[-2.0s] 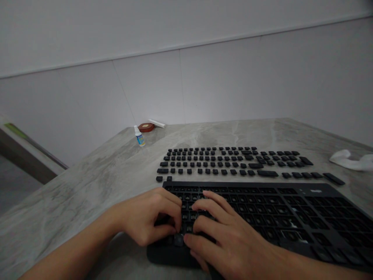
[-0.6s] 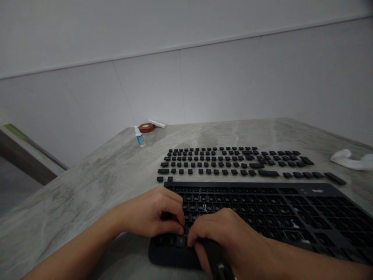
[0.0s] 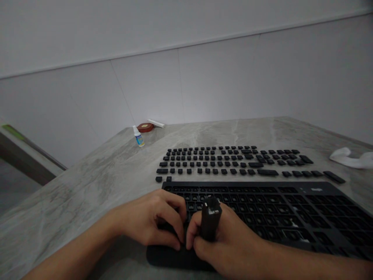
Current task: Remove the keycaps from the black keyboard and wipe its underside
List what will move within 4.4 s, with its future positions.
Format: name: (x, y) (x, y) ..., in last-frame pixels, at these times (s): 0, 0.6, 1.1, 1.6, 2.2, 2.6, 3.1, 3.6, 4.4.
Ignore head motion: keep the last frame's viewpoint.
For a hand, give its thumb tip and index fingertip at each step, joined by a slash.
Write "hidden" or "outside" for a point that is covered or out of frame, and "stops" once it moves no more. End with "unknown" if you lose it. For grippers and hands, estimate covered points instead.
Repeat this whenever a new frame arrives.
black wire keycap puller: (209, 222) (210, 221) (209, 225) (209, 222) (215, 205) (225, 199) (303, 172) (302, 196) (325, 193)
small black keycap: hidden hidden (182, 243) (184, 243) (182, 232) (178, 222) (175, 202) hidden hidden
left hand: (185, 249)/(184, 253) (182, 256)/(180, 255) (183, 252)/(176, 259) (182, 251)/(177, 261) (183, 245)/(196, 239) (184, 248)/(185, 231) (178, 210)/(177, 202) (180, 197)/(187, 193) (180, 190)/(189, 191)
right hand: (199, 244)/(185, 252) (198, 241)/(189, 251) (197, 242)/(198, 252) (196, 241)/(196, 251) (206, 227)/(204, 240) (210, 219)/(205, 230) (284, 178)/(272, 176) (276, 185)/(266, 187) (270, 183)/(257, 190)

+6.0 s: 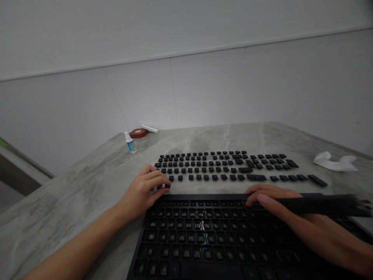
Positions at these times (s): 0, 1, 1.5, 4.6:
left hand: (169, 187)/(173, 186) (170, 189)/(170, 191) (165, 183)/(169, 186) (159, 188)/(162, 190)

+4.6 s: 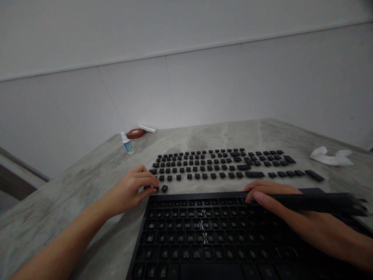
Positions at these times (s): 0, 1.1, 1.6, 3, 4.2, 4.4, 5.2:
black wire keycap puller: hidden (309, 202) (309, 202) (222, 274) outside (194, 272) outside
left hand: (157, 189)/(160, 190) (162, 193)/(167, 196) (162, 191)/(166, 196) (174, 235)/(185, 239) outside outside outside

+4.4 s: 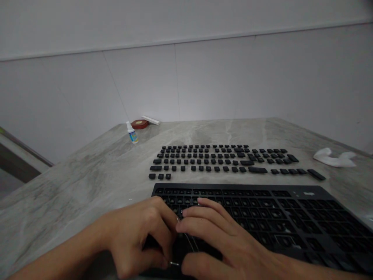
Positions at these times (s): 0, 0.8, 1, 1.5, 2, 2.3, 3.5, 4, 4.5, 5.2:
black wire keycap puller: (201, 249) (200, 263) (179, 258) (202, 265) (202, 257) (199, 255) (188, 248) hidden hidden hidden
left hand: (168, 261)/(161, 274) (172, 256)/(162, 258) (172, 255)/(162, 258) (171, 259)/(161, 261) (167, 255)/(161, 256) (168, 246)/(164, 253) (181, 237)/(181, 250) (177, 253)/(182, 266) (182, 259)/(176, 268) (187, 266)/(169, 261)
right hand: (194, 268)/(188, 274) (197, 269)/outside outside outside (200, 273)/(186, 277) (196, 271)/outside outside outside outside (183, 278)/(196, 278)

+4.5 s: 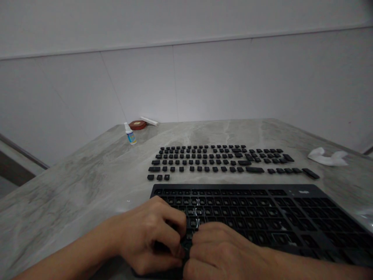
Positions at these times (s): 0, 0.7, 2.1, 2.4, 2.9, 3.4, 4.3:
small black keycap: hidden (182, 247) (173, 177) (178, 174) (178, 175) (176, 174) (181, 178)
left hand: (182, 259)/(176, 268) (186, 266)/(169, 262) (172, 178)/(177, 177) (176, 175)/(178, 174) (176, 176)/(180, 176) (172, 173)/(180, 174) (172, 177)/(182, 181)
right hand: outside (182, 278)/(196, 278) (211, 224)/(214, 247) (207, 227)/(212, 251) (206, 226)/(210, 248) (207, 230)/(213, 253) (207, 231)/(212, 255)

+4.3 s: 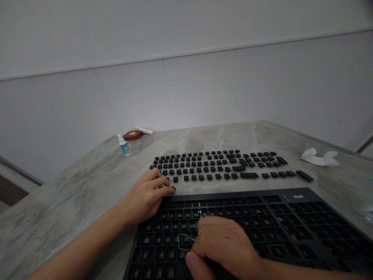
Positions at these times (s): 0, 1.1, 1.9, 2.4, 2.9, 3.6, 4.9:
black wire keycap puller: (218, 269) (218, 268) outside outside outside (184, 270) hidden
left hand: (165, 189)/(175, 192) (164, 191)/(175, 193) (176, 278)/(185, 272) outside (173, 279)/outside (175, 257)/(179, 274) outside

